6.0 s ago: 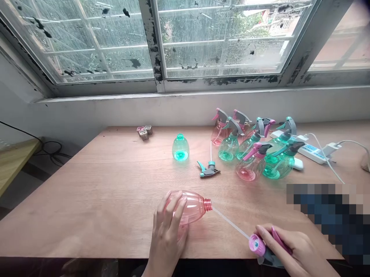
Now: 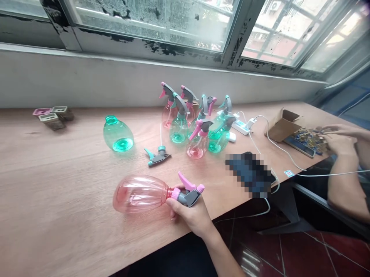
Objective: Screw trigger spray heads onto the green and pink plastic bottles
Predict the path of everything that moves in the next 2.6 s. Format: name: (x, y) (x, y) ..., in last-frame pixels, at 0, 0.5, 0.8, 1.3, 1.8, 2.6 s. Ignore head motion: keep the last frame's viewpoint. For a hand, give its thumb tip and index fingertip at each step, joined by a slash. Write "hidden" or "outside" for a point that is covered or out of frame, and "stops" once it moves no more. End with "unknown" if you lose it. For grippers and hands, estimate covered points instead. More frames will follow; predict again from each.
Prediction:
pink translucent plastic bottle: (142, 194) (145, 198) (144, 202) (141, 201) (137, 212) (134, 215)
pink and grey trigger spray head: (188, 194) (190, 198) (191, 199) (188, 203) (191, 207) (189, 211)
right hand: (166, 200)/(172, 191) (168, 203)/(172, 197) (167, 207)/(171, 198) (164, 213)/(168, 200) (164, 218)/(166, 207) (164, 218)/(167, 203)

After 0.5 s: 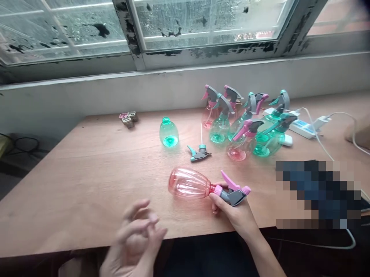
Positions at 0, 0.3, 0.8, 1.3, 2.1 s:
pink translucent plastic bottle: (190, 184) (189, 187) (188, 185) (186, 193) (183, 194)
pink and grey trigger spray head: (232, 193) (233, 195) (230, 197) (234, 201) (231, 205)
right hand: (211, 193)/(213, 189) (210, 195)/(212, 189) (208, 200)/(209, 191) (207, 204)/(209, 196) (207, 204)/(209, 193)

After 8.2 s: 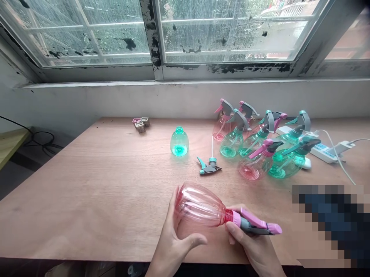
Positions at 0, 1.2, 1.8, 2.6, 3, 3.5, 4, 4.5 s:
left hand: (203, 231)/(179, 186) (200, 229)/(180, 188) (200, 230)/(180, 189) (191, 226)/(178, 189) (196, 220)/(184, 187) (201, 224)/(180, 188) (200, 224)/(182, 187) (204, 229)/(183, 187)
right hand: (224, 221)/(223, 216) (226, 221)/(225, 215) (230, 220)/(228, 213) (226, 220)/(226, 212) (230, 214)/(227, 208) (226, 217)/(223, 210) (227, 216)/(224, 208) (230, 217)/(227, 209)

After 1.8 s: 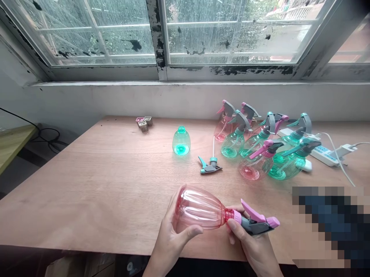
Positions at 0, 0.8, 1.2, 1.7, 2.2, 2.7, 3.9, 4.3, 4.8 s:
pink translucent plastic bottle: (200, 207) (203, 204) (205, 200) (200, 203) (203, 202) (204, 206) stops
left hand: (200, 225)/(181, 186) (191, 220)/(179, 186) (196, 215)/(185, 184) (201, 220)/(181, 185) (200, 220)/(183, 184) (204, 225)/(184, 185) (204, 230)/(179, 186) (205, 227)/(183, 186) (205, 226)/(183, 186)

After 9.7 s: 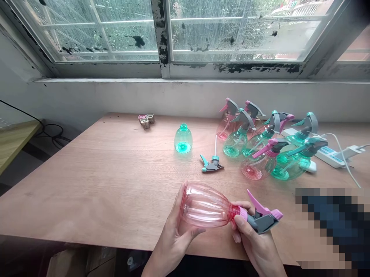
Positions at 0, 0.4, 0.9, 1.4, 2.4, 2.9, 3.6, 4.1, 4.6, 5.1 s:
left hand: (204, 226)/(184, 186) (203, 224)/(185, 185) (205, 224)/(185, 184) (206, 227)/(185, 184) (203, 225)/(185, 185) (204, 220)/(185, 183) (207, 225)/(187, 184) (205, 220)/(187, 183) (205, 218)/(189, 185) (203, 216)/(189, 190)

